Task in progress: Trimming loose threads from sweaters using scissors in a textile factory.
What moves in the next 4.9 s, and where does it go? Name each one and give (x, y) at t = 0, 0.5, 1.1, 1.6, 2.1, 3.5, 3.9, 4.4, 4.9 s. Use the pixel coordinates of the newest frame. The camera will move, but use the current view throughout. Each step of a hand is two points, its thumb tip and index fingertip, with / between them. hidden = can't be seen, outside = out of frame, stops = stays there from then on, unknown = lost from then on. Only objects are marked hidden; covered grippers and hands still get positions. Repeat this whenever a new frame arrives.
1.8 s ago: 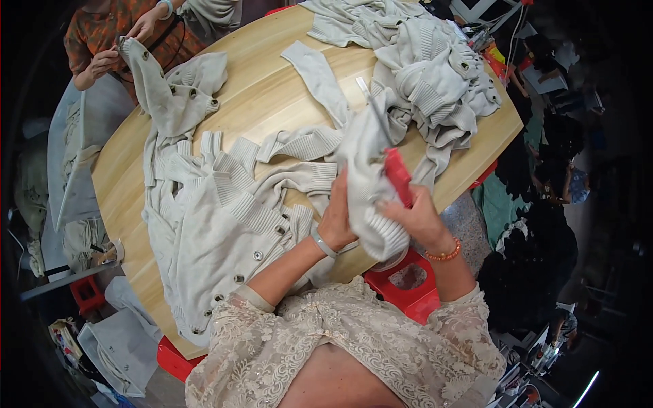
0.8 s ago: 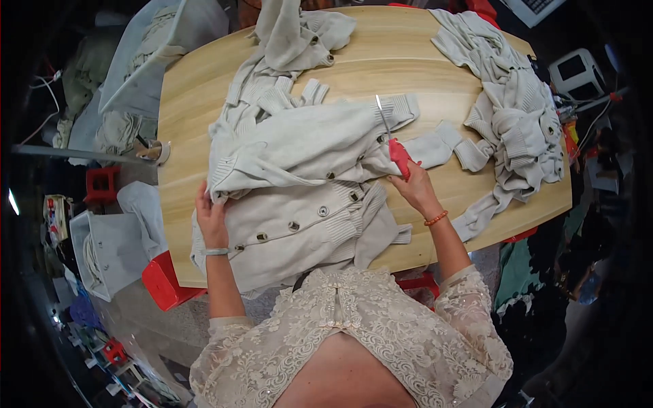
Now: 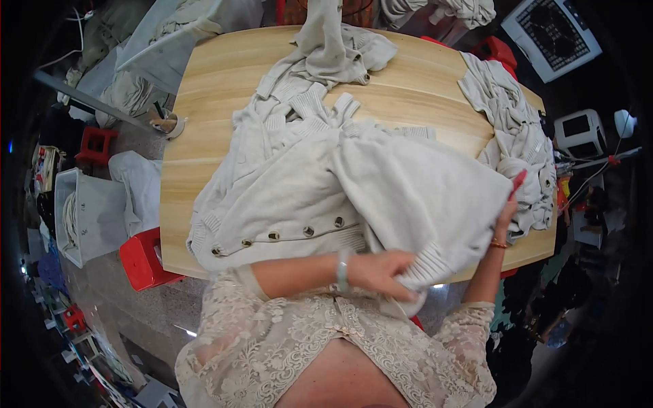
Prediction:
red-handled tool with metal shaft: (518, 181) (438, 92) (375, 198) (426, 139) (355, 160) (440, 230) (393, 154) (404, 211) (309, 243)
cream buttoned cardigan: (418, 204) (321, 174) (299, 178) (306, 167) (286, 172) (285, 252) (293, 208) (283, 195) (283, 195)
left hand: (403, 295)/(419, 275) (203, 222)/(212, 188) (237, 199)/(232, 193) (229, 214)/(238, 209) (276, 243)/(272, 224) (158, 356)/(164, 350) (202, 250)/(194, 240) (354, 214)/(357, 188) (355, 211)/(359, 184)
right hand: (494, 183)/(491, 181) (424, 117)/(427, 101) (359, 226)/(373, 203) (416, 167)/(416, 157) (355, 185)/(357, 171) (427, 250)/(418, 239) (399, 172)/(408, 171) (407, 222)/(410, 212) (328, 255)/(324, 238)

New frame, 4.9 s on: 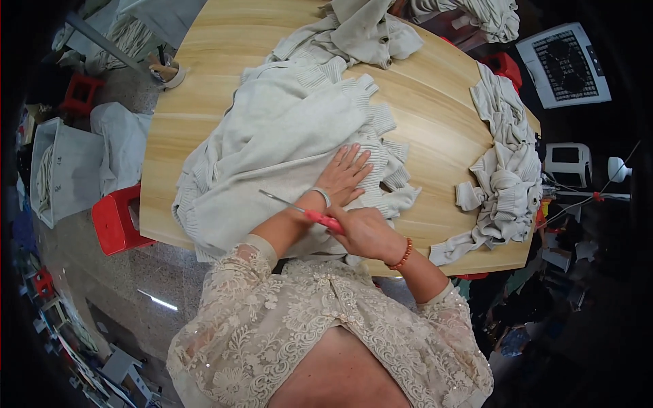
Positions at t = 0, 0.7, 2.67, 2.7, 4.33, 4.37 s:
red-handled tool with metal shaft: (318, 218) (379, 217) (340, 157) (338, 157) (320, 82) (320, 80)
cream buttoned cardigan: (286, 163) (286, 163) (273, 169) (270, 168) (256, 165) (259, 170)
left hand: (362, 191)/(371, 165) (350, 194)/(356, 165) (230, 143)/(219, 131) (232, 145)/(222, 131) (272, 236)/(278, 227) (274, 235)/(279, 226)
right hand: (337, 233)/(336, 215) (385, 229)/(378, 214) (328, 166)/(328, 166) (328, 165)/(328, 165) (309, 103)/(328, 112) (306, 101)/(327, 108)

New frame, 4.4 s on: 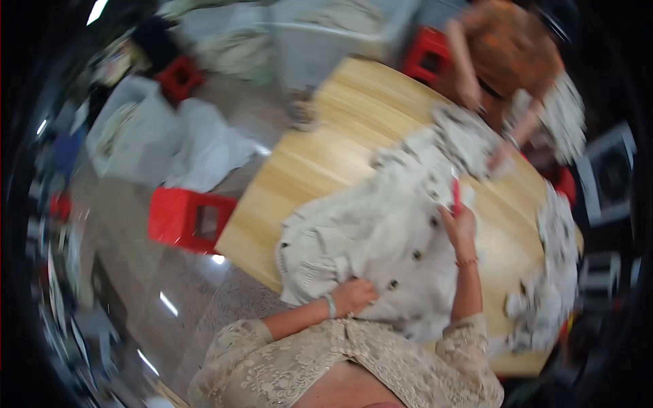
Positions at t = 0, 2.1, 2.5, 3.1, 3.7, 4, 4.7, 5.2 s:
red-handled tool with metal shaft: (456, 193) hidden (439, 169) (487, 211) (456, 248) (458, 247) (465, 237) (462, 227)
left hand: (365, 303)/(375, 297) (186, 352)/(178, 349) outside unknown
right hand: (441, 205)/(452, 216) (449, 161)/(458, 147) (435, 170)/(441, 155) (473, 217)/(472, 221) (445, 261)/(451, 260) (446, 259)/(453, 259) (434, 235)/(442, 217) (426, 226)/(430, 205)

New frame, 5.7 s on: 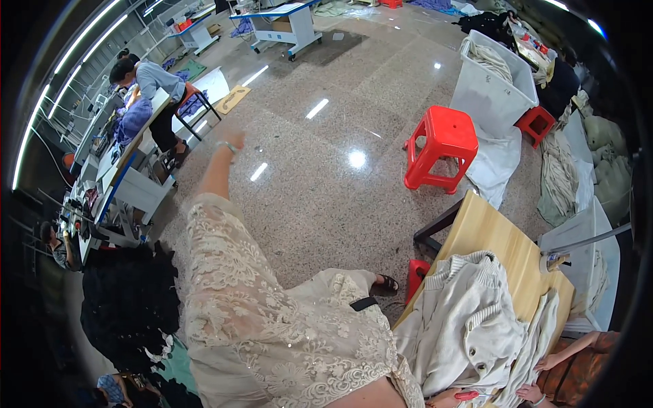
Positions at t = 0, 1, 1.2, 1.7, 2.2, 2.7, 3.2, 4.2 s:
red-handled tool with metal shaft: (468, 396) outside (452, 406) outside outside outside (422, 395) (412, 371)
cream buttoned cardigan: (464, 326) (464, 326) (464, 326) (459, 358) (459, 355) (466, 358) (463, 349) (464, 362)
left hand: (252, 136)/(243, 125) (280, 94)/(280, 85) (401, 181)/(408, 177) (456, 314)/(468, 325) (464, 311)/(469, 324) (463, 281)/(472, 290) (455, 289)/(465, 291) (445, 325)/(453, 326)
right hand: (475, 372)/(490, 372) (445, 402)/outside (448, 400)/(456, 406) outside (411, 402)/outside outside (413, 399)/(422, 402) (399, 378)/(406, 379)

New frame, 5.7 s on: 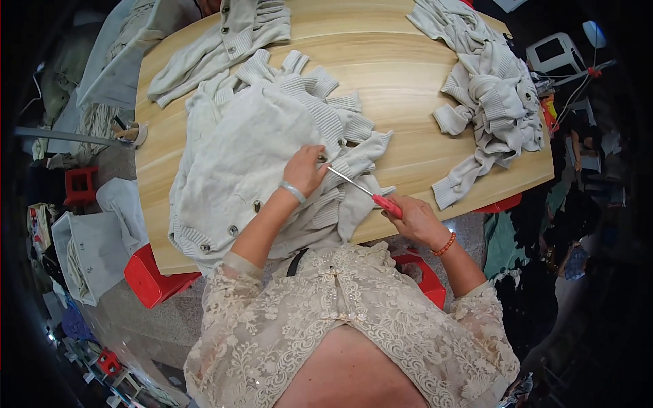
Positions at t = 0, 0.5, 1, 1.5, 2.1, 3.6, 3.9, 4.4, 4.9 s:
red-handled tool with metal shaft: (383, 203) (393, 195) (386, 192) (388, 192) (351, 153) (258, 176) (306, 165) (380, 151) (419, 153)
cream buttoned cardigan: (260, 158) (262, 153) (264, 148) (258, 151) (273, 149) stops
cream buttoned cardigan: (199, 63) (199, 63) (199, 63) (199, 63) (199, 63) (120, 69) (152, 229) (251, 117) (269, 156)
left hand: (328, 165)/(322, 153) (342, 150)/(336, 139) (336, 151)/(334, 143) (350, 155)/(350, 141) (220, 142)/(221, 136) (115, 104)/(102, 81) (82, 227)/(62, 196) (121, 258)/(116, 231) (191, 230)/(172, 212)
right hand: (387, 214)/(390, 206) (396, 209)/(398, 200) (388, 204)/(393, 200) (392, 204)/(392, 194) (355, 163)/(353, 151) (274, 187)/(256, 166) (252, 209)/(244, 196) (384, 154)/(383, 147) (419, 156)/(426, 161)

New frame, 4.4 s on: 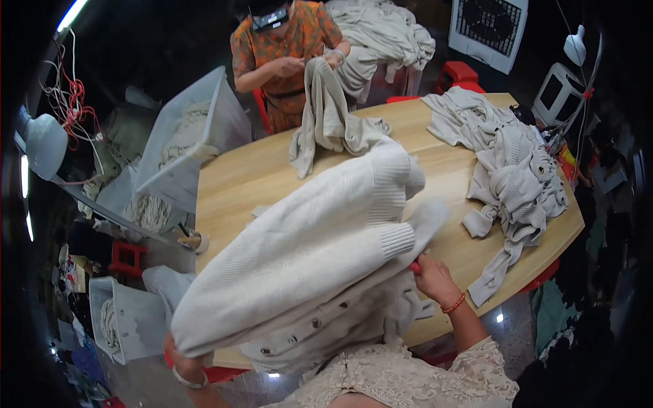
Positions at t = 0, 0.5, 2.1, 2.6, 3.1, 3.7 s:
red-handled tool with metal shaft: (415, 267) (451, 260) (343, 177) (422, 265) (365, 323) (371, 324)
cream buttoned cardigan: (306, 250) (322, 277) (320, 286) (316, 282) (326, 274) (325, 282)
left hand: (186, 344)/(181, 322) (250, 333)/(232, 316) (228, 335)/(238, 328) (251, 318)/(234, 298) (242, 317)/(238, 312) (239, 308)/(239, 297)
right hand: (419, 270)/(418, 263) (451, 262)/(457, 266) (349, 213)/(352, 167) (410, 279)/(419, 281) (374, 337)/(375, 321) (381, 337)/(376, 322)

